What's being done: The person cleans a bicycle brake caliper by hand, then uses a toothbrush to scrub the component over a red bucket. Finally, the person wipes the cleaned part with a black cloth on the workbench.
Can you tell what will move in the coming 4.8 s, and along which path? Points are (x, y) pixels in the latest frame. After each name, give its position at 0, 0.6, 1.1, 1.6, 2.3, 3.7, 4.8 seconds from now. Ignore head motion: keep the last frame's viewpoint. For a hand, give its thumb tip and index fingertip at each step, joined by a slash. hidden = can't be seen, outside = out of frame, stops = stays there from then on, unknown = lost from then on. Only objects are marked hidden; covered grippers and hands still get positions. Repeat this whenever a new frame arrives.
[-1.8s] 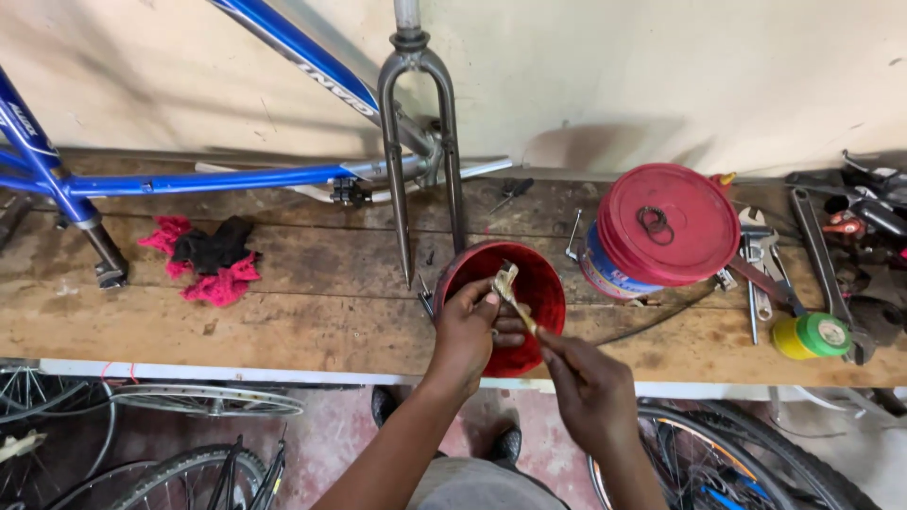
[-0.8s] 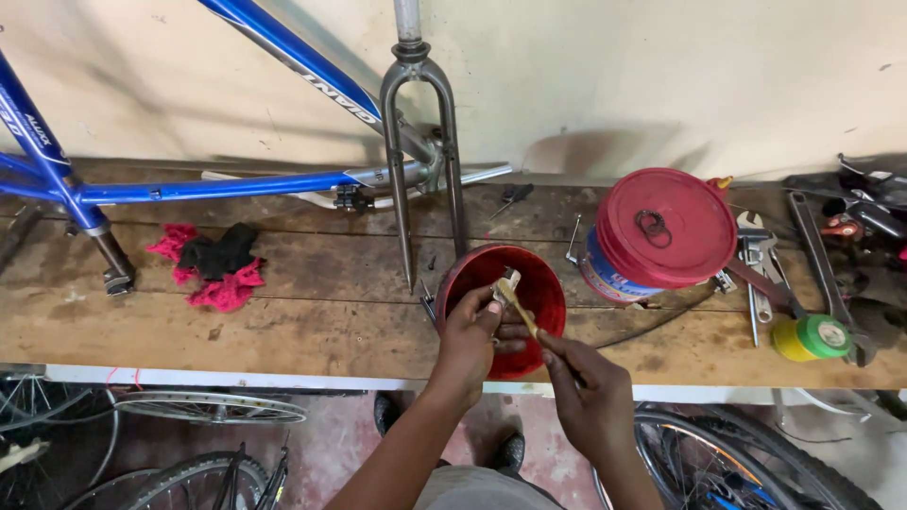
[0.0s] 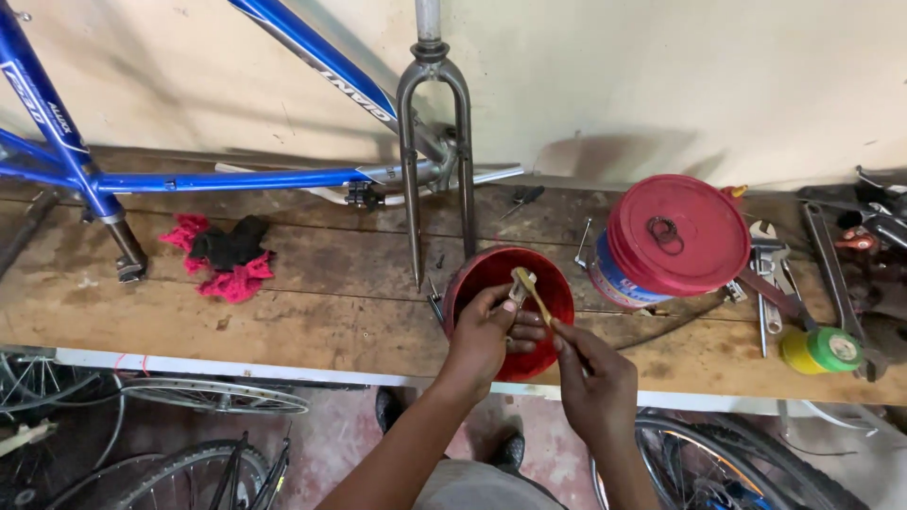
silver metal brake caliper arm: (516, 296) (514, 291) (517, 286) (521, 296) (516, 299) (510, 297) (492, 295)
left hand: (510, 302)/(521, 289) (509, 298)/(518, 286) (512, 297)/(519, 282) (524, 323)/(531, 297) (515, 304)/(526, 291) (505, 301)/(515, 289) (498, 306)/(491, 287)
right hand: (562, 342)/(554, 324) (563, 342)/(555, 326) (556, 348)/(549, 328) (567, 345)/(560, 323) (562, 353)/(557, 333) (557, 356)/(553, 340) (507, 340)/(512, 345)

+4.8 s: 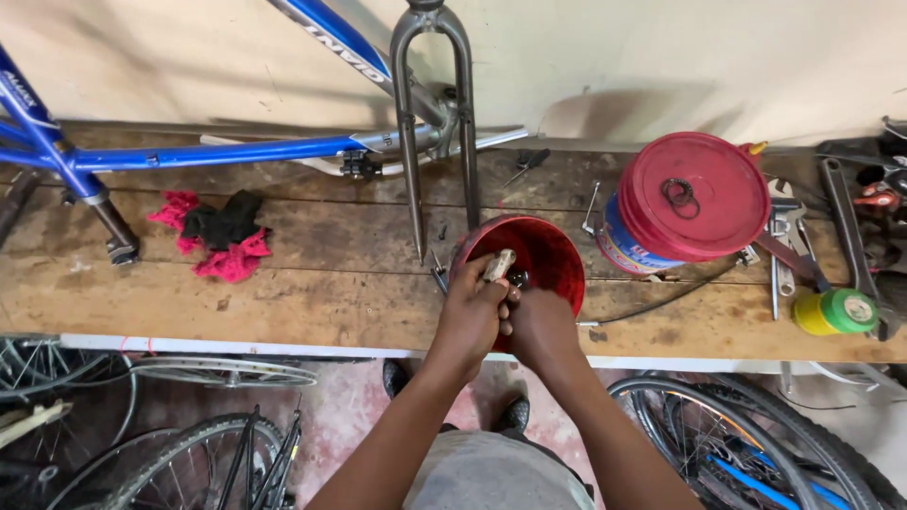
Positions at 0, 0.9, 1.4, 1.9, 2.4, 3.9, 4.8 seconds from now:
silver metal brake caliper arm: (497, 268) (511, 266) (514, 269) (511, 270) (506, 271) (512, 267) (521, 269)
left hand: (505, 280)/(496, 260) (512, 279)/(523, 259) (513, 283)/(522, 263) (510, 281)/(518, 261) (509, 285)/(514, 262) (516, 286)/(521, 249) (513, 291)/(522, 251)
right hand: (514, 314)/(519, 318) (571, 333)/(563, 309) (565, 340)/(557, 317) (567, 340)/(558, 320) (568, 339)/(558, 318) (570, 352)/(557, 325) (573, 351)/(562, 331)

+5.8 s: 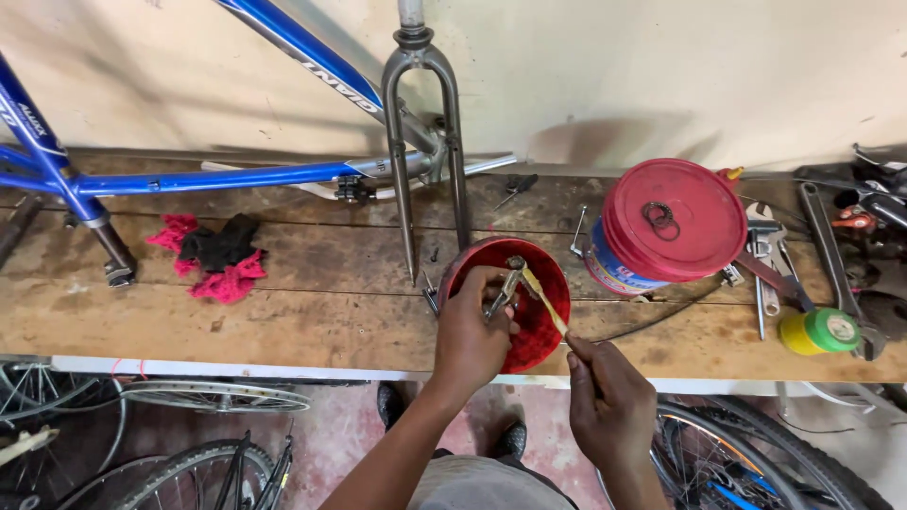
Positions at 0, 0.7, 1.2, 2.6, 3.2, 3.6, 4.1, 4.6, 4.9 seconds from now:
silver metal brake caliper arm: (506, 286) (512, 283) (506, 280) (548, 278) (518, 286) (510, 283) (503, 292) stops
yellow toothbrush: (554, 316) (570, 324) hidden hidden hidden (513, 352) stops
left hand: (504, 307)/(510, 277) (498, 308)/(514, 270) (495, 301)/(511, 266) (537, 307)/(523, 269) (508, 319)/(491, 274) (481, 315)/(474, 270) (458, 285)/(458, 250) (450, 275)/(453, 246) (422, 277)/(425, 254)
right hand: (577, 356)/(566, 336) (588, 358)/(584, 341) (516, 331)/(517, 325) (545, 293)/(549, 288) (522, 291)/(515, 287) (523, 280)/(516, 281) (516, 281)/(510, 284) stops

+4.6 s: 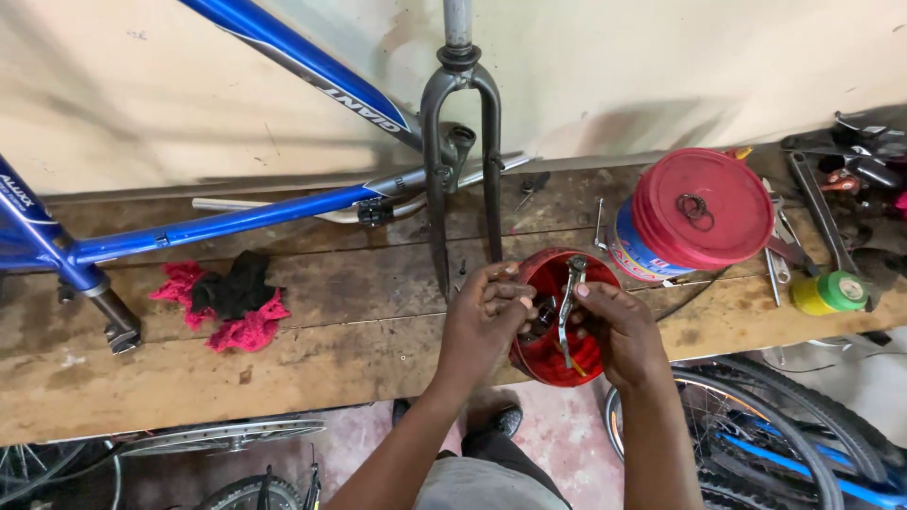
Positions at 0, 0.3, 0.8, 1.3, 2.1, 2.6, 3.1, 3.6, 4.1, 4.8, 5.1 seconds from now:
silver metal brake caliper arm: (568, 303) (561, 303) (476, 303) (365, 301) (342, 300) (370, 306) (380, 311) (409, 332) (422, 339) (424, 339) (423, 348)
black cloth: (234, 288) (234, 288) (234, 288) (234, 288) (233, 285) (213, 294) (326, 277) (367, 312) (389, 315) (371, 321) (369, 320)
pink rag: (235, 326) (235, 326) (235, 326) (235, 326) (235, 326) (237, 326) (191, 327) stops
left hand: (525, 301)/(517, 269) (496, 307)/(488, 280) (414, 314)/(407, 289) (259, 294)/(238, 289) (208, 295)/(188, 303) (194, 297)/(184, 308) (268, 279)/(268, 287) (324, 297)/(322, 304) (370, 306)/(377, 315) (411, 362)/(392, 336) (396, 340)/(391, 336)
right hand: (579, 292)/(573, 298) (575, 294)/(570, 297) (486, 286)/(481, 293) (367, 285)/(371, 288) (343, 280)/(349, 288) (375, 289)/(377, 299) (386, 294)/(386, 298) (415, 319)/(416, 319) (427, 328)/(427, 330) (426, 325)/(431, 330) (429, 336)/(428, 339)

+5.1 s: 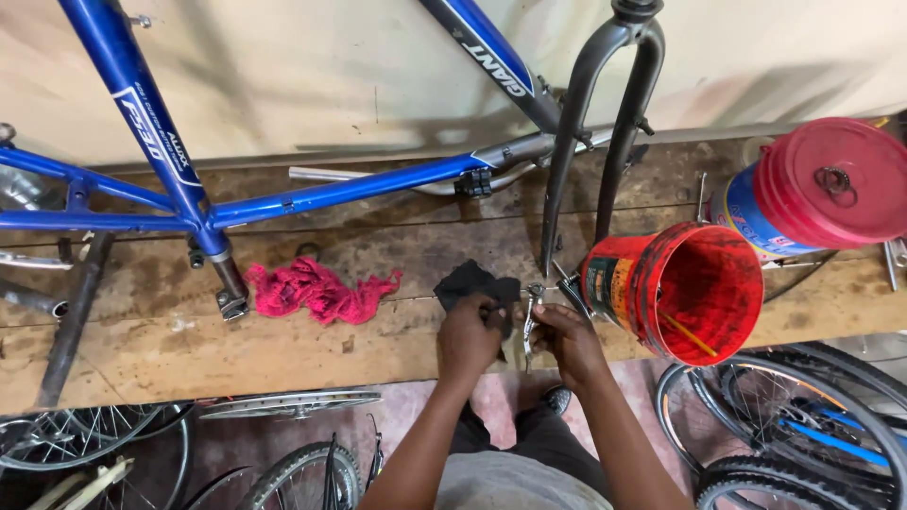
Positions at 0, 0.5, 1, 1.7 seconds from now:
silver metal brake caliper arm: (529, 322) (522, 327) (551, 332) (475, 301)
black cloth: (476, 292) (498, 297) (487, 317) (474, 321)
left hand: (504, 313)/(495, 308) (496, 297)/(503, 284) (431, 299)/(436, 297) (449, 311)/(442, 287)
right hand: (536, 310)/(532, 312) (523, 318)/(526, 317) (547, 329)/(552, 332) (482, 305)/(484, 305)

